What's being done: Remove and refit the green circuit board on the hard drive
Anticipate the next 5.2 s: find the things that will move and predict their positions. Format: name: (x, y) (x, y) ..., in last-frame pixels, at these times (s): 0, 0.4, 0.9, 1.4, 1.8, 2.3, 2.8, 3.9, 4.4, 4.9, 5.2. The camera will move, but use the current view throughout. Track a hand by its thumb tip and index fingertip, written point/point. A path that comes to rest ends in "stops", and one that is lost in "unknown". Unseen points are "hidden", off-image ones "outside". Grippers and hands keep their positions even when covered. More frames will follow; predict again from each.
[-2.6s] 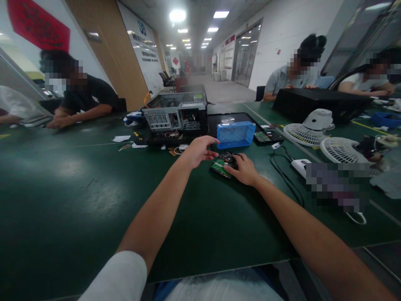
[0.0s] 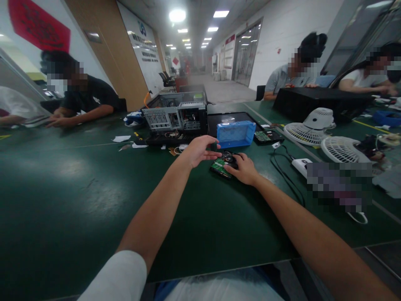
left hand: (217, 141)/(219, 141) (217, 140)/(219, 142) (220, 140)/(220, 142) (221, 141)/(219, 143) (220, 143)/(222, 145) (221, 142)/(219, 143) (219, 142)/(220, 143) (216, 142)/(214, 138) (177, 151)/(178, 150) (181, 165)/(181, 162) (182, 164)/(181, 160)

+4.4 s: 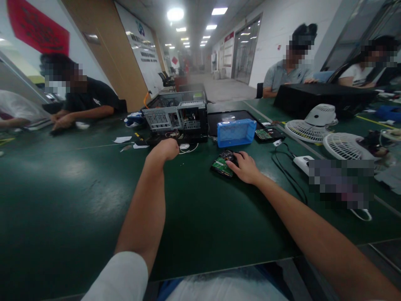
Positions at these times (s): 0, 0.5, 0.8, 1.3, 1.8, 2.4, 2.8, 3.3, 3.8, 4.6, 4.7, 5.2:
left hand: (177, 150)/(179, 150) (182, 165)/(182, 161) (183, 164)/(182, 160) (185, 160)/(185, 158) (213, 164)/(216, 164) (217, 167)/(219, 164) (214, 160)/(212, 162) (226, 163)/(212, 172) (213, 145)/(212, 150) (214, 139)/(217, 132) (216, 140)/(219, 132) (221, 146)/(223, 138)
right hand: (228, 162)/(234, 154) (230, 159)/(235, 153) (234, 155)/(241, 152) (238, 153)/(243, 152) (237, 154)/(242, 153) (237, 154)/(242, 153) (236, 155)/(241, 153) (234, 156)/(238, 150) (227, 163)/(232, 152) (226, 164)/(236, 158) stops

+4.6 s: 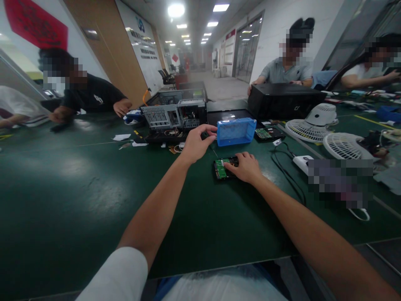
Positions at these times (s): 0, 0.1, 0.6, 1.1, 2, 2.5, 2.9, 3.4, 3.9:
small black-handled screwdriver: (209, 142) (209, 142) (213, 146) (214, 146) (216, 147) stops
left hand: (213, 137)/(217, 130) (215, 138)/(218, 131) (220, 145)/(223, 137) (221, 144)/(223, 137) (225, 145)/(228, 136) (227, 147)/(229, 138) (227, 147)/(229, 139) (226, 148)/(230, 140) (224, 146)/(229, 140)

